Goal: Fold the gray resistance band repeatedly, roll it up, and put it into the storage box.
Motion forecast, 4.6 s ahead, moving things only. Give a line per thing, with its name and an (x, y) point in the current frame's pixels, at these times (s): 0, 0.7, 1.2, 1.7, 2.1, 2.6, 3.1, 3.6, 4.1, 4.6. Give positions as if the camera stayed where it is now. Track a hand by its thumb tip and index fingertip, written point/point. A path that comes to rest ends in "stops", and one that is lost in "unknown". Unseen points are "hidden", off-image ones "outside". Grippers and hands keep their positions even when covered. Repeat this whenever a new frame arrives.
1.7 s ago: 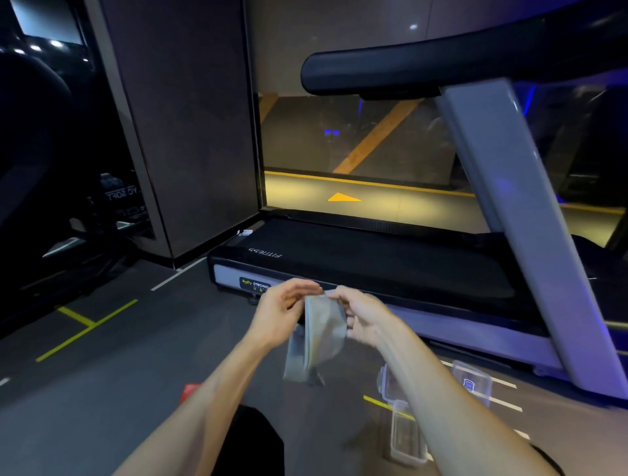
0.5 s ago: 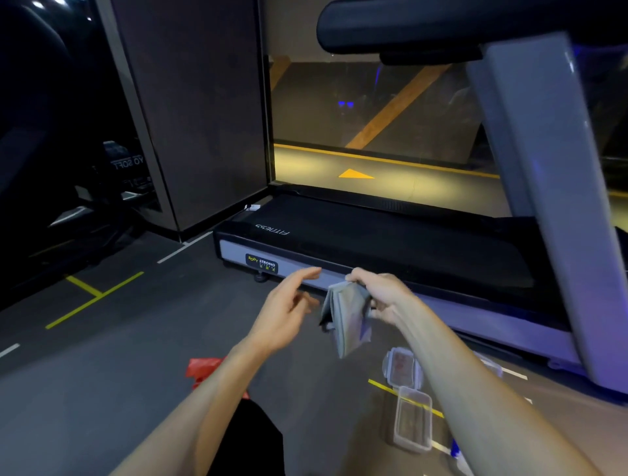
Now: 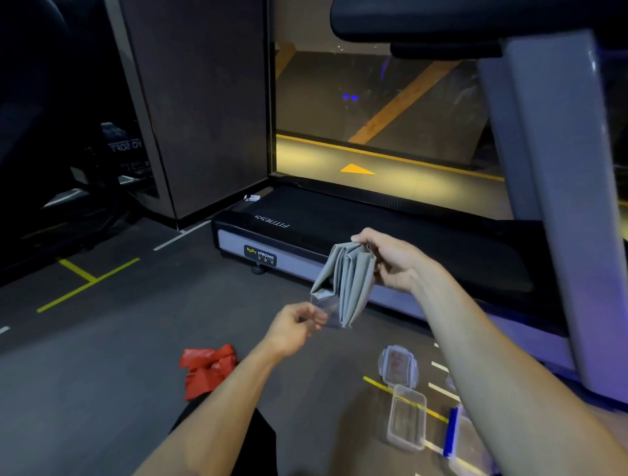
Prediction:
gray resistance band: (347, 283) (342, 292) (357, 288) (347, 289) (351, 294) (353, 290) (353, 292) (345, 291) (343, 297) (329, 307)
left hand: (307, 326)/(321, 322) (323, 318)/(329, 315) (316, 336)/(312, 328) (306, 322)/(302, 324) (324, 330)/(319, 315) (329, 349)/(326, 316) (322, 331)/(320, 332) (321, 344)/(314, 339) (297, 312)/(309, 282) (328, 262)/(329, 244)
right hand: (348, 242)/(352, 249) (340, 243)/(346, 247) (366, 228)/(373, 234) (355, 226)/(366, 231) (360, 229)/(370, 235) (361, 224)/(373, 231) (366, 227)/(378, 233) (358, 225)/(371, 230) (351, 229)/(362, 236) (334, 244)/(335, 247)

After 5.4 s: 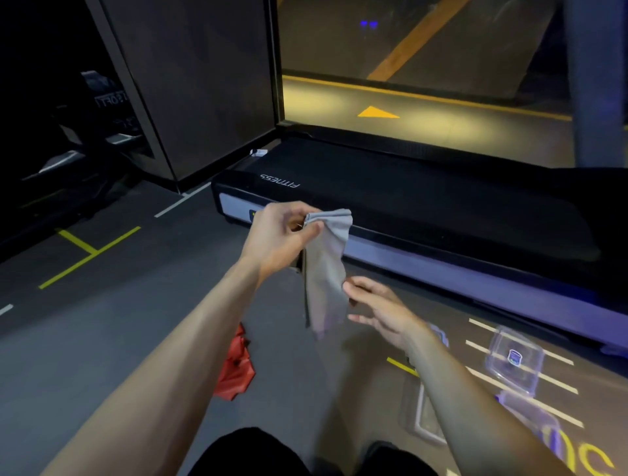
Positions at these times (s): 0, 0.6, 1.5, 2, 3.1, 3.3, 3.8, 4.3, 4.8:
gray resistance band: (326, 270) (323, 251) (322, 264) (321, 336) (316, 320) (315, 319) (316, 309) stops
left hand: (318, 225)/(326, 220) (314, 201)/(319, 197) (309, 227)/(310, 223) (313, 325)/(313, 319) (308, 352)/(317, 331) (315, 344)/(317, 337) (310, 316)/(309, 311) (309, 315)/(309, 310) (305, 313)/(303, 310)
right hand: (343, 288)/(339, 285) (313, 297)/(313, 290) (326, 289)/(323, 292) (323, 356)/(324, 358) (320, 338)/(317, 339) (318, 337)/(316, 340) (331, 333)/(330, 318) (318, 318)/(317, 308) (320, 309)/(324, 300)

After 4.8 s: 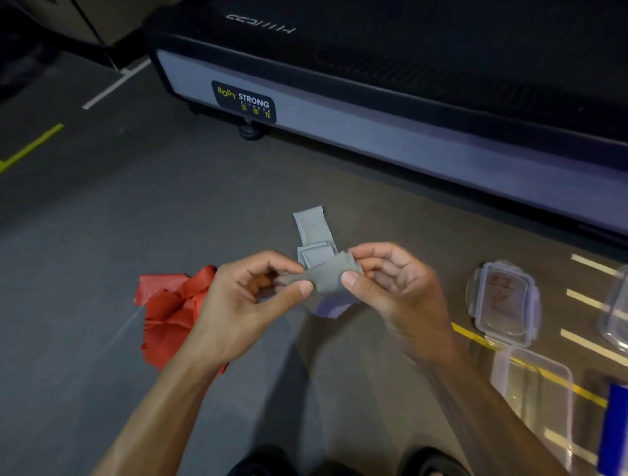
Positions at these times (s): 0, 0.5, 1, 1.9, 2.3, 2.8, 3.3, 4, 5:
gray resistance band: (325, 274) (327, 286) (332, 286) (330, 289) (332, 288) (333, 288) (334, 288) (339, 286) (333, 283)
left hand: (308, 289)/(304, 282) (323, 267)/(322, 260) (321, 265)/(323, 260) (323, 267)/(323, 264) (325, 269)/(323, 262) (327, 268)/(325, 264) (327, 268)/(335, 261) (327, 273)/(331, 268) (317, 264)/(323, 261)
right hand: (344, 279)/(352, 257) (339, 273)/(348, 262) (345, 261)/(344, 266) (341, 270)/(338, 267) (339, 271)/(338, 268) (342, 269)/(340, 268) (340, 273)/(339, 269) (345, 269)/(351, 262) (342, 271)/(351, 247)

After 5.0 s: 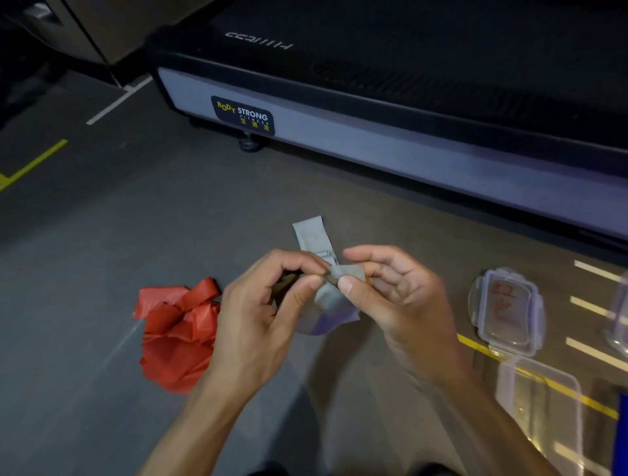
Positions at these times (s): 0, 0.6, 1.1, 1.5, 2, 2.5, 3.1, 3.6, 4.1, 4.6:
gray resistance band: (330, 294) (333, 282) (330, 278) (333, 272) (330, 281) (329, 281) (334, 281) (342, 284) stops
left hand: (313, 276)/(319, 273) (307, 279)/(316, 278) (303, 272)/(312, 268) (316, 269)/(327, 265) (318, 270)/(323, 266) (320, 271)/(311, 242) (319, 268)/(322, 249) (336, 267)/(342, 229) (347, 281)/(349, 254) (338, 264)/(342, 266)
right hand: (339, 282)/(347, 258) (361, 272)/(364, 251) (348, 269)/(358, 247) (353, 260)/(368, 255) (344, 273)/(353, 253) (342, 274)/(351, 251) (347, 277)/(359, 242) (360, 263)/(370, 240) (352, 266)/(356, 221) (364, 259)/(361, 227)

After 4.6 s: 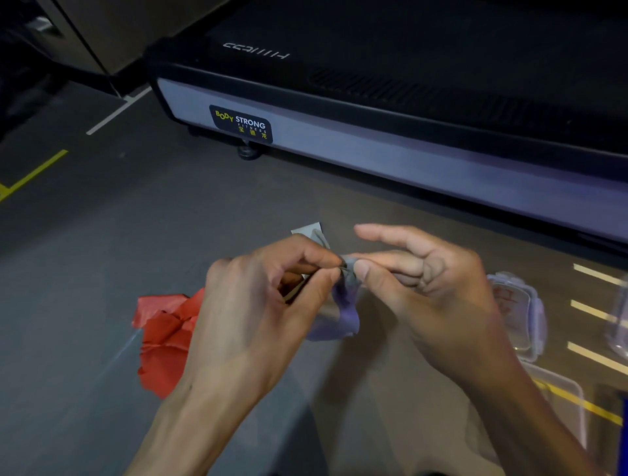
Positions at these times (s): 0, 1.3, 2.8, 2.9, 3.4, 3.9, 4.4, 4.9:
left hand: (333, 273)/(337, 275) (329, 274)/(336, 277) (337, 269)/(342, 262) (337, 270)/(343, 263) (339, 268)/(342, 263) (336, 270)/(339, 252) (338, 264)/(350, 249) (332, 263)/(329, 227)
right hand: (359, 268)/(356, 236) (345, 271)/(338, 229) (346, 272)/(344, 226) (347, 271)/(346, 227) (347, 274)/(347, 229) (362, 265)/(360, 237) (359, 265)/(359, 238) (356, 263)/(358, 232)

